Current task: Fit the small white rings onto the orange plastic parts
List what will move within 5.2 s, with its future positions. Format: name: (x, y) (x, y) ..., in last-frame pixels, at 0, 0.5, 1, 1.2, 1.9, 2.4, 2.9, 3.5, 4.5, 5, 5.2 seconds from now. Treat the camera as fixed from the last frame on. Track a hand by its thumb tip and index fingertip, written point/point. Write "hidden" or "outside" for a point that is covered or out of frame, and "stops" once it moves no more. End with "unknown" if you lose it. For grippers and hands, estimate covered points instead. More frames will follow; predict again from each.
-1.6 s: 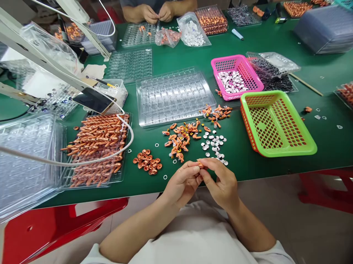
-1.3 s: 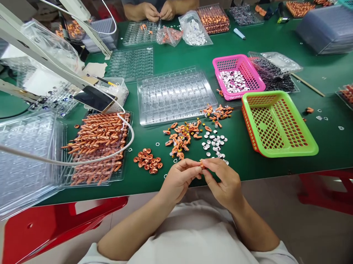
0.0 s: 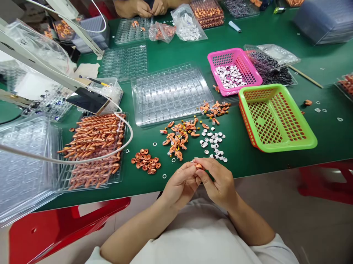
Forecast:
small orange plastic part: (199, 166) (199, 168) (198, 168) (197, 168) (196, 167) (197, 169) (198, 171) (196, 169) (196, 176) stops
left hand: (196, 167)/(195, 168) (196, 169)/(196, 167) (196, 169)/(195, 167) (195, 169)/(194, 167) (195, 168)/(195, 168) (196, 169)/(195, 169) (197, 171)/(195, 170) (195, 168)/(193, 169) (193, 179)/(193, 177) (195, 185)/(194, 178) (196, 185)/(195, 177)
right hand: (201, 171)/(194, 162) (203, 172)/(193, 162) (202, 172)/(191, 161) (200, 172)/(190, 161) (200, 173)/(193, 163) (200, 175)/(193, 163) (200, 175)/(194, 166) (197, 175)/(193, 162) (198, 181)/(193, 169) (197, 181)/(191, 171) (197, 181)/(190, 172)

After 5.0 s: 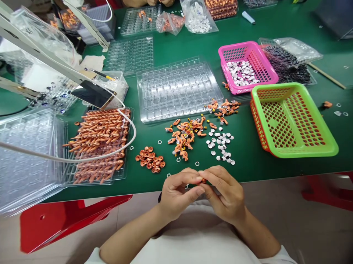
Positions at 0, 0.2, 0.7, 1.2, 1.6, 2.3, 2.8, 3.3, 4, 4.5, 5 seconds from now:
left hand: (203, 189)/(203, 182) (203, 189)/(203, 180) (202, 186)/(205, 180) (208, 192)/(203, 172) (210, 194)/(212, 172) (206, 194)/(208, 177) (205, 189)/(206, 170) (205, 183)/(212, 179) (206, 184)/(213, 178) (204, 185)/(210, 181) (203, 190)/(211, 186)
right hand: (205, 185)/(200, 175) (205, 184)/(198, 176) (204, 183)/(198, 171) (206, 183)/(200, 175) (208, 186)/(201, 182) (204, 187)/(198, 181) (203, 183)/(197, 177) (212, 186)/(203, 181) (211, 182)/(203, 179) (208, 184)/(201, 181) (205, 189)/(199, 185)

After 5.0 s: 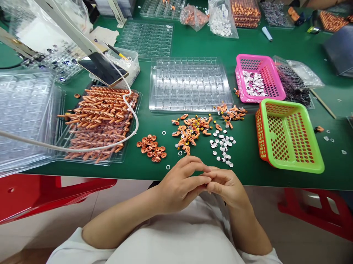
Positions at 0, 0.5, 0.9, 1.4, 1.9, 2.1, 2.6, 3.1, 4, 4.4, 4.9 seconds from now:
small orange plastic part: (210, 178) (212, 175) (211, 175) (208, 176) (207, 176) (208, 177) (206, 179) (206, 171) (205, 171) (204, 173) (204, 174)
left hand: (205, 185)/(214, 182) (203, 178)/(212, 175) (206, 177)/(211, 175) (208, 186)/(210, 178) (208, 184)/(206, 176) (209, 186)/(205, 177) (208, 191)/(202, 180) (204, 175)/(201, 172) stops
right hand: (206, 184)/(200, 180) (211, 179)/(212, 168) (209, 177)/(212, 168) (208, 180)/(206, 168) (207, 179)/(207, 166) (207, 182)/(208, 168) (205, 183)/(208, 171) (205, 176)/(208, 163) (203, 176)/(207, 163) (205, 178)/(205, 163) (204, 178)/(201, 164)

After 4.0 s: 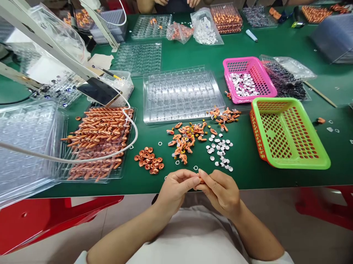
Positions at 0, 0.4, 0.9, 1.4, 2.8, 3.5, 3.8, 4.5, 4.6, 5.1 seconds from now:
small orange plastic part: (201, 180) (200, 181) (201, 183) (202, 179) (201, 180) (203, 182) (203, 180) (201, 184) (202, 192) (200, 173)
left hand: (201, 179)/(198, 180) (200, 180)/(198, 181) (201, 181)/(198, 182) (204, 188)/(201, 175) (200, 182)/(199, 183) (203, 180)/(201, 182) (206, 189)/(200, 180) (203, 193)/(197, 184) (203, 196)/(197, 186) (198, 175)/(198, 171)
right hand: (200, 185)/(200, 171) (202, 186)/(199, 172) (202, 187)/(196, 172) (205, 186)/(198, 173) (202, 186)/(198, 174) (205, 188)/(199, 172) (205, 186)/(199, 171) (204, 191)/(198, 175) (203, 193)/(198, 176) (202, 177)/(198, 162)

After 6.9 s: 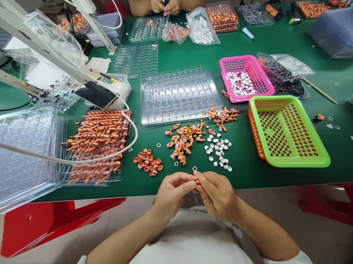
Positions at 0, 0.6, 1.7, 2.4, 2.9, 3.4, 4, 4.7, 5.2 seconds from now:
small orange plastic part: (197, 182) (195, 183) (207, 165) (200, 172) (199, 175) (202, 177) (202, 178) (204, 193) (203, 192)
left hand: (198, 182)/(196, 181) (196, 183)/(194, 181) (197, 170)/(199, 163) (199, 173)/(201, 169) (200, 174)/(198, 175) (200, 176)/(199, 177) (199, 181)/(200, 179) (209, 204)/(205, 184) (208, 203)/(204, 183)
right hand: (202, 188)/(193, 172) (200, 192)/(193, 173) (213, 161)/(202, 166) (204, 177)/(197, 163) (203, 181)/(196, 165) (202, 183)/(195, 172) (203, 184)/(198, 174) (206, 198)/(198, 189) (205, 198)/(196, 188)

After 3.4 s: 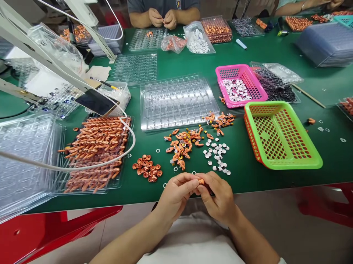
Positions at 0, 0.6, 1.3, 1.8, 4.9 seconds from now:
small orange plastic part: (201, 181) (202, 183) (204, 197) (202, 197) hidden
left hand: (199, 180)/(198, 182) (199, 185)/(199, 184) (209, 208)/(205, 188) (208, 208)/(203, 188) (165, 181)/(168, 173)
right hand: (202, 187)/(195, 177) (203, 188)/(197, 178) (206, 203)/(197, 193) (205, 202)/(196, 192) unknown

